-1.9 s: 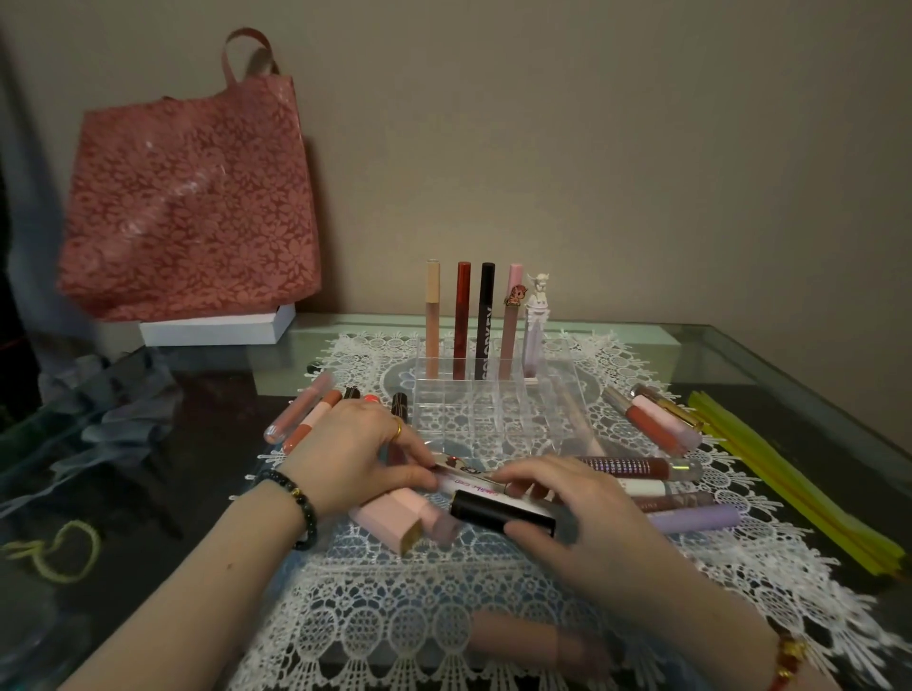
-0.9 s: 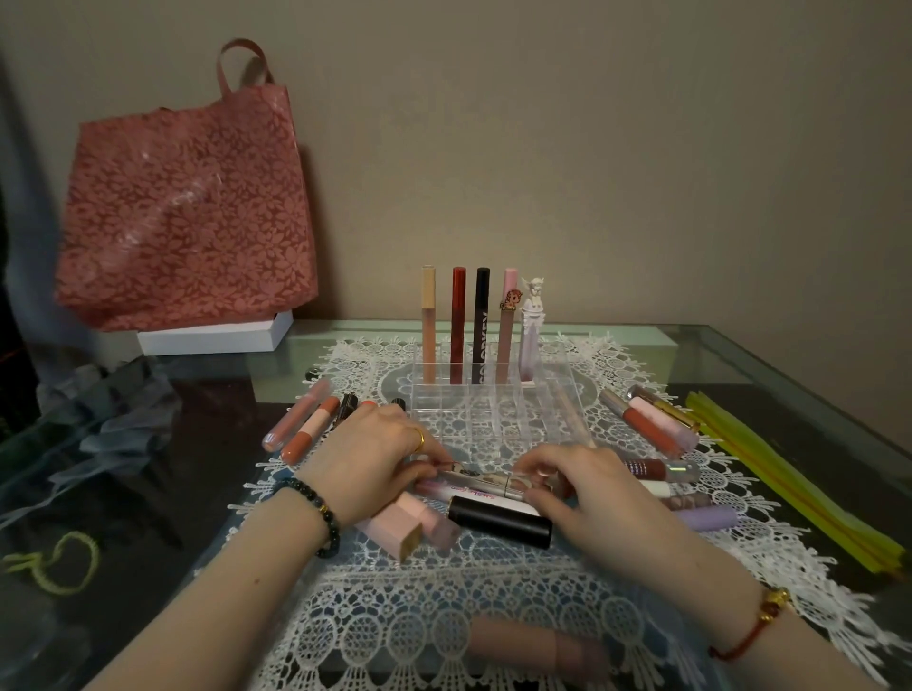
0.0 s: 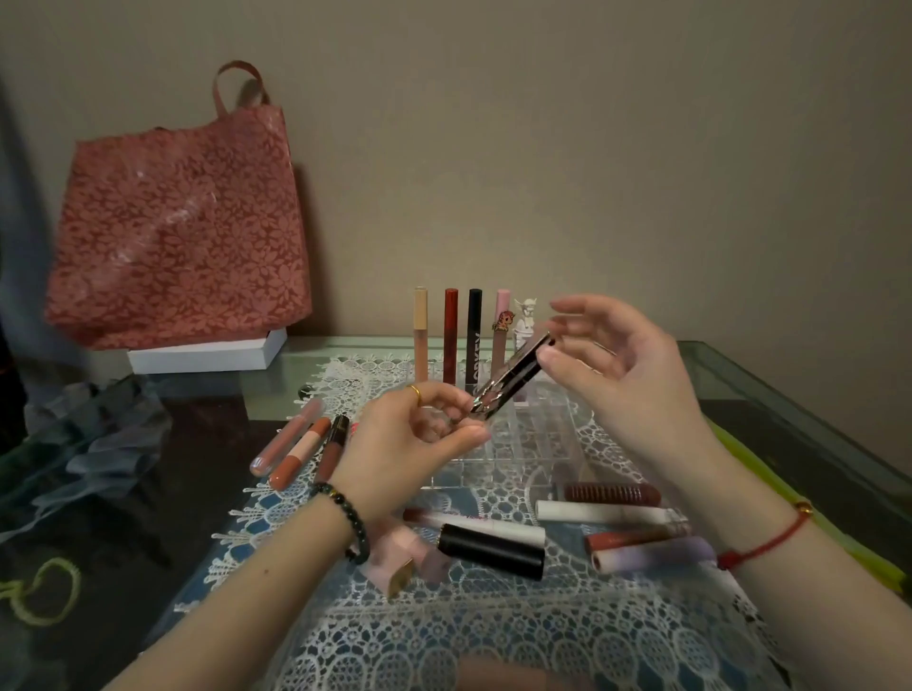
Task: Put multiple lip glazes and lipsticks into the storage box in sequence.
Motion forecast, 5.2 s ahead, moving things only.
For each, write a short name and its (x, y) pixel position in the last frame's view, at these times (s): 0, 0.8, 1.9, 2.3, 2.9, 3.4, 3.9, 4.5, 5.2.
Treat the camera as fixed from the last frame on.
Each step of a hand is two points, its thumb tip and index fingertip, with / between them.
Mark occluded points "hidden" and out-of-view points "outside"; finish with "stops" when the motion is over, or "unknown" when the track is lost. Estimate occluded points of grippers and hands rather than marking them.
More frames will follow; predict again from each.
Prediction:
silver metallic lipstick tube: (510, 378) (574, 309) (553, 341) stops
slim white-capped lip glaze: (476, 526) (476, 526) (476, 526) (476, 526) (476, 526) (476, 526) (471, 525) (474, 510) (434, 348)
left hand: (491, 434)/(480, 408) (415, 408)/(399, 369) (431, 475)/(408, 375) (431, 475)/(409, 378) (429, 468)/(407, 379) (452, 496)/(457, 479) (457, 519)/(467, 496) (459, 515)/(471, 498) (447, 389)/(453, 375)
right hand: (535, 356)/(547, 305) (572, 291)/(589, 246) (548, 337)/(540, 296) (549, 342)/(541, 295) (572, 302)/(588, 245) (522, 413)/(517, 353) (493, 522)/(471, 480) (491, 517)/(474, 497) (432, 337)/(436, 296)

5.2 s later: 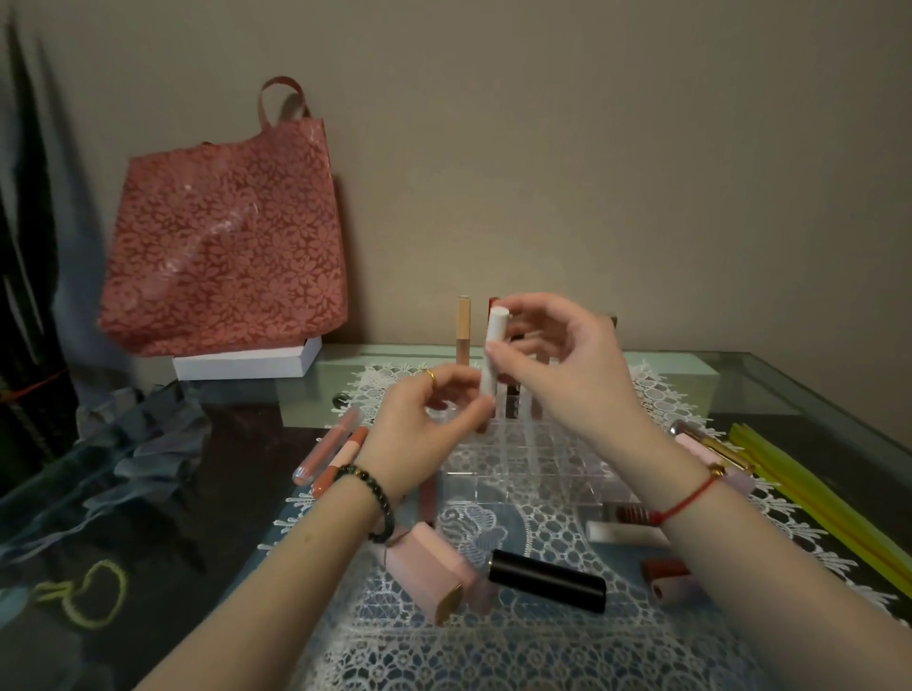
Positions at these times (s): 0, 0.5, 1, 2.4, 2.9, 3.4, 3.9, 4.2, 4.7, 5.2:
slim white-capped lip glaze: (492, 360) (468, 351) (462, 375) stops
coral lip glaze with matte black cap: (362, 469) (362, 469) (362, 469) (362, 469) (362, 469) (362, 469) (362, 469) (343, 480) (337, 430) (390, 386)
left hand: (495, 402)/(501, 387) (473, 373)/(472, 359) (469, 392)/(467, 379) (469, 394)/(466, 378) (411, 381)/(410, 359) (361, 438)/(366, 412) (357, 439)/(380, 413) (355, 437)/(385, 417) (342, 394)/(346, 359) (397, 359)/(378, 301)
right hand: (482, 348)/(488, 306) (466, 335)/(473, 303) (459, 360)/(464, 332) (461, 379)/(467, 354) (475, 368)/(478, 344) (394, 419)/(392, 388) (335, 508)/(356, 437) (336, 523)/(354, 465) (353, 488)/(367, 443) (394, 393)/(412, 354)

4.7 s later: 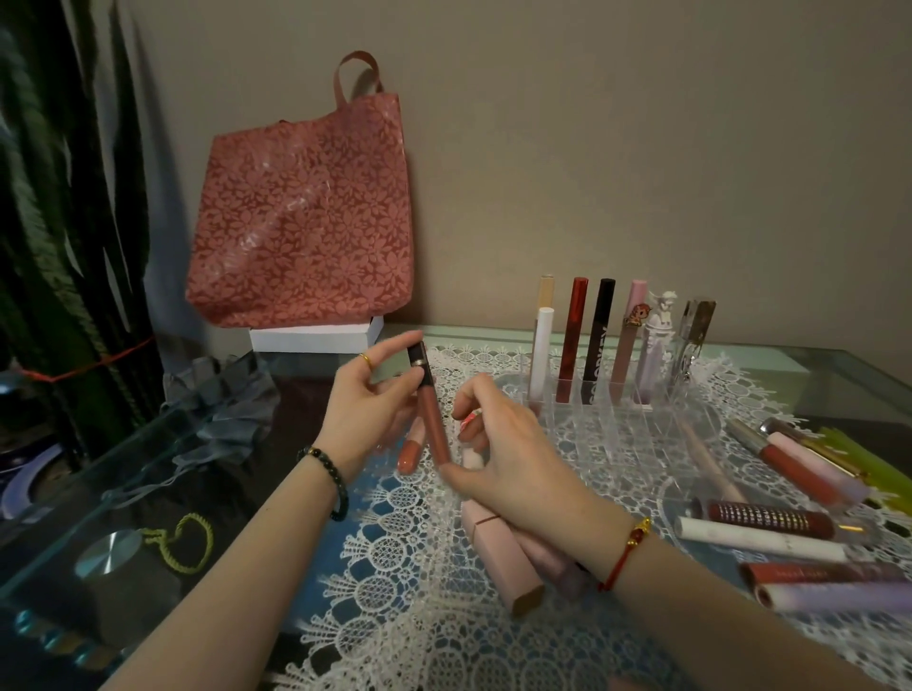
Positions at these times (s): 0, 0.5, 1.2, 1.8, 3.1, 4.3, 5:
coral lip glaze with matte black cap: (430, 403) (488, 361) (590, 332) (577, 360) (572, 366) stops
mauve lip glaze with glossy black and gold cap: (507, 464) (507, 464) (507, 464) (507, 464) (507, 464) (505, 461) (513, 412)
left hand: (421, 370)/(427, 335) (484, 336)/(471, 275) (543, 339)/(523, 295) (519, 395)/(513, 380) (525, 397)/(523, 386) (513, 437)/(516, 401) (517, 410)/(495, 334)
right hand: (434, 463)/(451, 419) (481, 370)/(501, 331) (577, 324)/(590, 301) (565, 355)/(580, 331) (560, 364)/(573, 340) (608, 412)/(614, 357) (615, 416)/(615, 375)

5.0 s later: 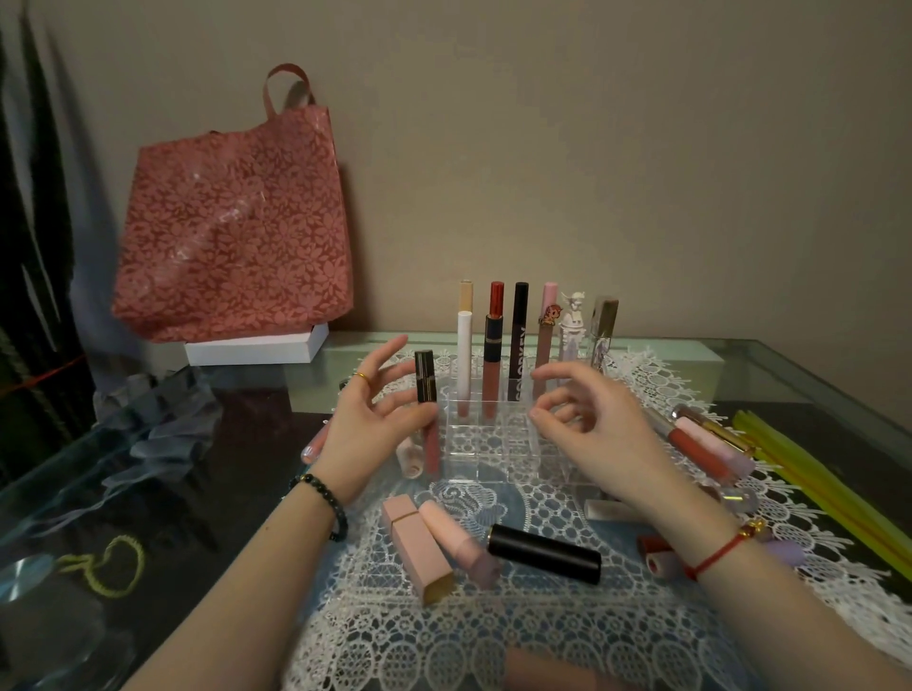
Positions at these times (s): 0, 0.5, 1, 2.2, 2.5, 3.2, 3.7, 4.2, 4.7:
mauve lip glaze with glossy black and gold cap: (429, 412) (472, 396) (534, 370) (521, 363) stops
frosted pink lip glaze: (315, 445) (315, 445) (315, 445) (315, 445) (315, 445) (315, 445) (315, 445) (342, 413) (325, 391)
left hand: (438, 409)/(414, 338) (482, 411)/(455, 335) (488, 420)/(463, 346) (486, 465)/(448, 380) (486, 465)/(448, 379) (487, 463)/(448, 381) (428, 391)/(428, 358) (361, 404)/(341, 397) (347, 373)/(311, 367)
right hand: (525, 410)/(524, 371) (484, 402)/(494, 357) (531, 353)/(536, 328) (518, 338)/(525, 303) (517, 343)/(524, 306) (513, 347)/(525, 305) (543, 325)/(558, 286) (537, 415)/(538, 383) (526, 429)/(513, 409)

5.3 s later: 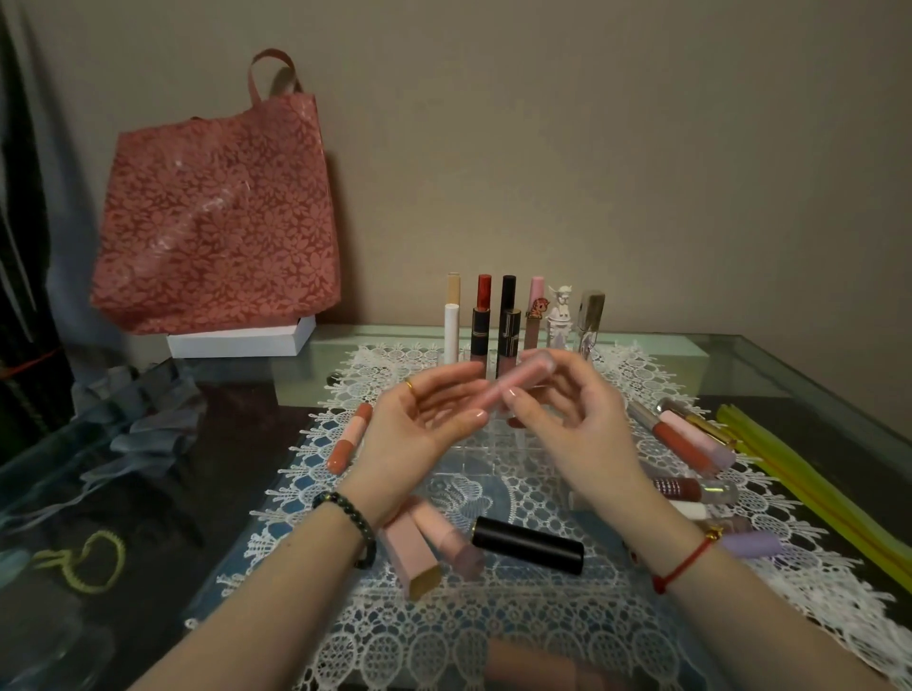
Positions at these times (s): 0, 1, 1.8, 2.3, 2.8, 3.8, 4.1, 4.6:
frosted pink lip glaze: (504, 386) (574, 299) (538, 358) stops
houndstooth red lip glaze with clear cap: (683, 489) (683, 489) (683, 489) (683, 489) (683, 489) (683, 489) (683, 489) (718, 486)
left hand: (487, 427)/(483, 371) (436, 378)/(415, 336) (462, 440)/(441, 377) (461, 439)/(441, 375) (462, 437)/(441, 373) (460, 437)/(442, 374) (462, 422)/(442, 375) (492, 426)/(486, 393)
right hand: (501, 399)/(513, 361) (580, 289)/(601, 257) (525, 350)/(539, 319) (525, 362)/(539, 326) (520, 370)/(532, 334) (631, 344)/(648, 307) (665, 464)/(653, 423) (685, 496)/(670, 469)

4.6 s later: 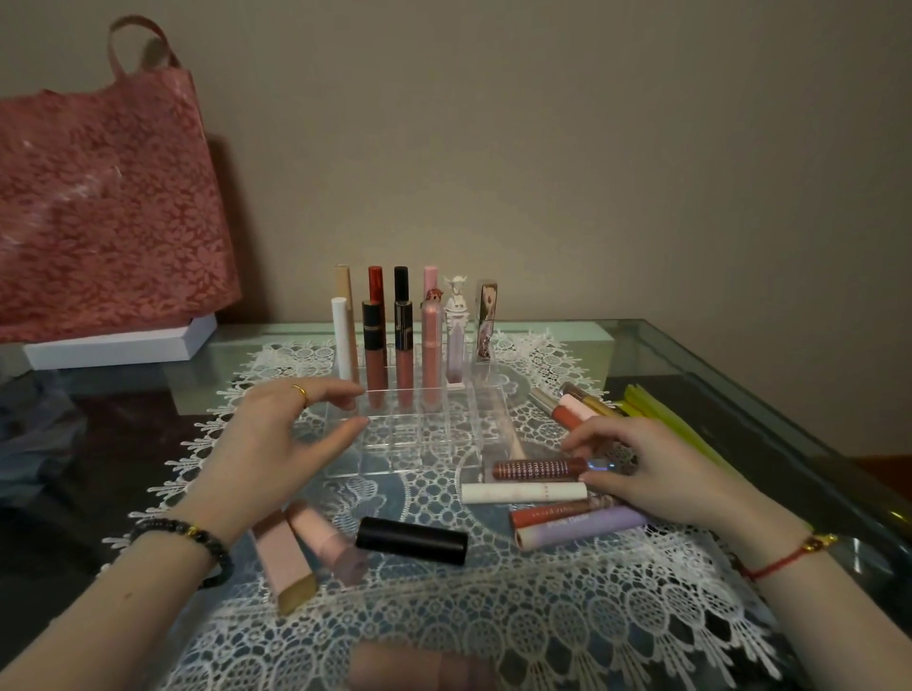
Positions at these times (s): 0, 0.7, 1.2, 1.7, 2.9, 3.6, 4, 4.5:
houndstooth red lip glaze with clear cap: (550, 469) (420, 361) (420, 315) (456, 330) (453, 348) stops
left hand: (372, 423)/(372, 389) (430, 433)/(440, 378) (394, 415)/(389, 359) (376, 462)/(335, 366) (375, 454)/(335, 369) stops
right hand: (573, 476)/(557, 451) (462, 365)/(462, 300) (440, 325)/(450, 291) (459, 325)/(466, 292) (452, 345)/(464, 310) (516, 381)/(521, 355) (504, 413)/(497, 394) (506, 427)/(496, 413)

